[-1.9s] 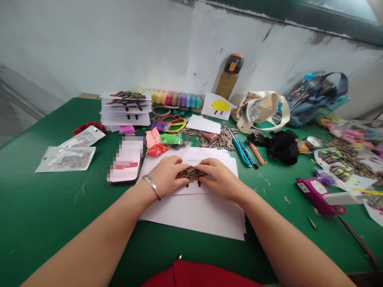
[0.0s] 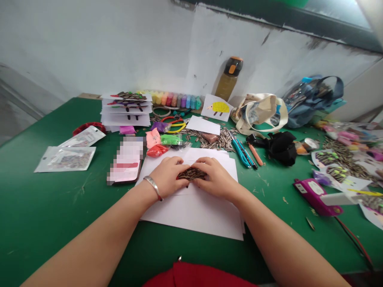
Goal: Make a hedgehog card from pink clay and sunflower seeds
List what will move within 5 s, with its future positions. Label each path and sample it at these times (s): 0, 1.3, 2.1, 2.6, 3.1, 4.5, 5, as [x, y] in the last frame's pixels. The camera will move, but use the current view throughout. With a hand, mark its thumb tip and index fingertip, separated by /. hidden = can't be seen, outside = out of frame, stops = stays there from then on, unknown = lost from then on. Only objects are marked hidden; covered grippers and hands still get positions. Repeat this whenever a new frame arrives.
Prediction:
bag of green clay: [171, 140] [171, 140] [171, 140] [171, 140] [171, 140] [183, 159] [185, 160]
left hand: [188, 181]/[191, 173] [185, 176]/[187, 166] [189, 179]/[190, 171] [188, 179]/[189, 171] [188, 177]/[188, 172] [189, 162]/[187, 159] [186, 155]/[184, 158]
right hand: [196, 180]/[189, 169] [204, 172]/[198, 164] [204, 172]/[199, 165] [204, 172]/[198, 165] [203, 171]/[199, 164] [199, 156]/[195, 159] [199, 155]/[196, 161]

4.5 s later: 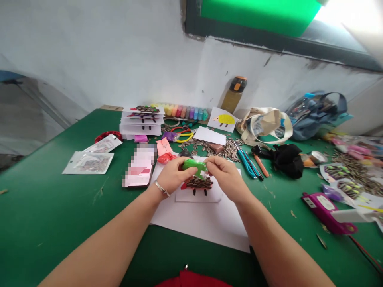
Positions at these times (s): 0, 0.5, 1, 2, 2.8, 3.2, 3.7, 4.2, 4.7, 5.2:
bag of green clay: [193, 167] [195, 168] [199, 170] [194, 164] [193, 167] [192, 168] [194, 169] [187, 159] [186, 160] [186, 163]
left hand: [199, 169]/[196, 166] [197, 163]/[193, 166] [195, 165]/[195, 167] [195, 161]/[194, 162] [199, 166]/[195, 167] [199, 166]/[195, 168] [200, 167]/[196, 168] [190, 156]/[186, 160] [191, 157]/[186, 160] [190, 155]/[186, 164]
right hand: [208, 164]/[204, 167] [209, 163]/[206, 169] [212, 165]/[212, 171] [205, 168]/[199, 162] [203, 170]/[200, 169] [202, 171]/[199, 169] [205, 173]/[203, 175] [213, 160]/[208, 158] [213, 161]/[215, 161] [215, 158]/[215, 169]

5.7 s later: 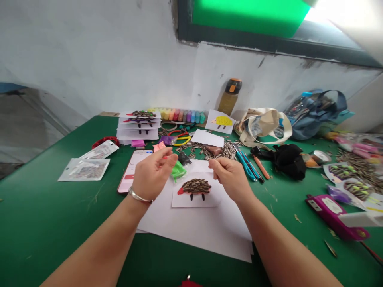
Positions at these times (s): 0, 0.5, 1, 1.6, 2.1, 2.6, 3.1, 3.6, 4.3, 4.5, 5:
left hand: [179, 156]/[173, 150] [176, 158]/[207, 160] [171, 157]/[205, 158] [165, 154]/[200, 156] [175, 158]/[204, 161] [179, 161]/[211, 164] [177, 159]/[206, 162] [161, 149]/[188, 154] [192, 168]/[192, 168] [192, 172]/[192, 172] [191, 176]/[194, 178]
right hand: [211, 162]/[209, 171] [179, 194]/[185, 161] [180, 194]/[188, 159] [181, 192]/[189, 160] [172, 209]/[177, 169] [170, 215]/[175, 169] [178, 203]/[180, 167] [187, 188]/[176, 185] [207, 180]/[201, 179] [206, 184]/[201, 187] [208, 184]/[204, 188]

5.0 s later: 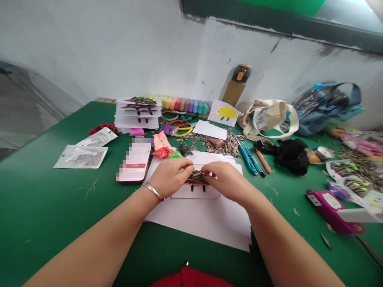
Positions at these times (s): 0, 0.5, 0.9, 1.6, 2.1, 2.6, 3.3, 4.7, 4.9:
left hand: [193, 167]/[195, 170] [192, 168]/[194, 170] [193, 168]/[195, 171] [192, 168]/[194, 170] [189, 163]/[192, 166] [188, 163]/[191, 166] [182, 167]/[182, 154] [192, 180]/[191, 177] [192, 180]/[191, 178]
right hand: [210, 176]/[204, 179] [207, 176]/[204, 180] [208, 175]/[204, 179] [208, 174]/[205, 180] [208, 174]/[205, 180] [213, 173]/[210, 181] [216, 169]/[213, 177] [208, 175]/[205, 183] [208, 175]/[204, 176]

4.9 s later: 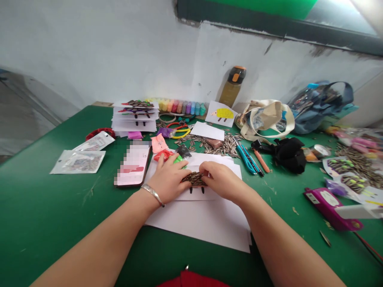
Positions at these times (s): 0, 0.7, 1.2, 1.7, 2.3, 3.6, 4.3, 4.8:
bag of green clay: [178, 160] [178, 160] [178, 160] [178, 160] [178, 160] [179, 163] [181, 148] [198, 160]
left hand: [191, 182]/[190, 180] [190, 182]/[190, 179] [191, 182]/[190, 179] [191, 182]/[190, 180] [191, 182]/[189, 179] [180, 172]/[183, 164] [176, 153]/[178, 148] [194, 166]/[196, 160]
right hand: [207, 177]/[203, 177] [207, 176]/[205, 182] [207, 179]/[209, 186] [205, 180]/[208, 186] [206, 180]/[208, 185] [216, 163]/[214, 169] [213, 163]/[209, 169] [206, 165]/[201, 159]

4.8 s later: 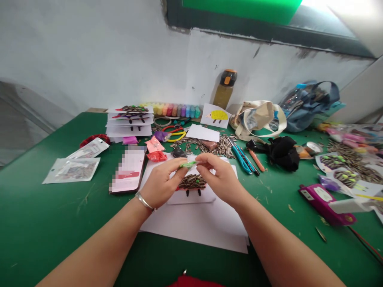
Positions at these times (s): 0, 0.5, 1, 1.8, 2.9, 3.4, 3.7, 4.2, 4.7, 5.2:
bag of green clay: [187, 165] [185, 168] [185, 171] [184, 182] [185, 189] [184, 187] [186, 188] [186, 186] [184, 182] [177, 170]
left hand: [188, 170]/[191, 163] [189, 170]/[191, 172] [189, 173]/[191, 174] [192, 179]/[190, 186] [195, 174]/[190, 187] [196, 172]/[199, 175] [197, 173]/[200, 172] [195, 171]/[196, 171] [193, 168]/[193, 171] [178, 156]/[178, 156]
right hand: [200, 168]/[195, 162] [203, 169]/[191, 168] [201, 172]/[189, 174] [194, 178]/[186, 180] [193, 179]/[191, 184] [193, 180]/[187, 183] [196, 183]/[195, 187] [198, 183]/[200, 182] [193, 181]/[190, 178] [207, 157]/[203, 161]

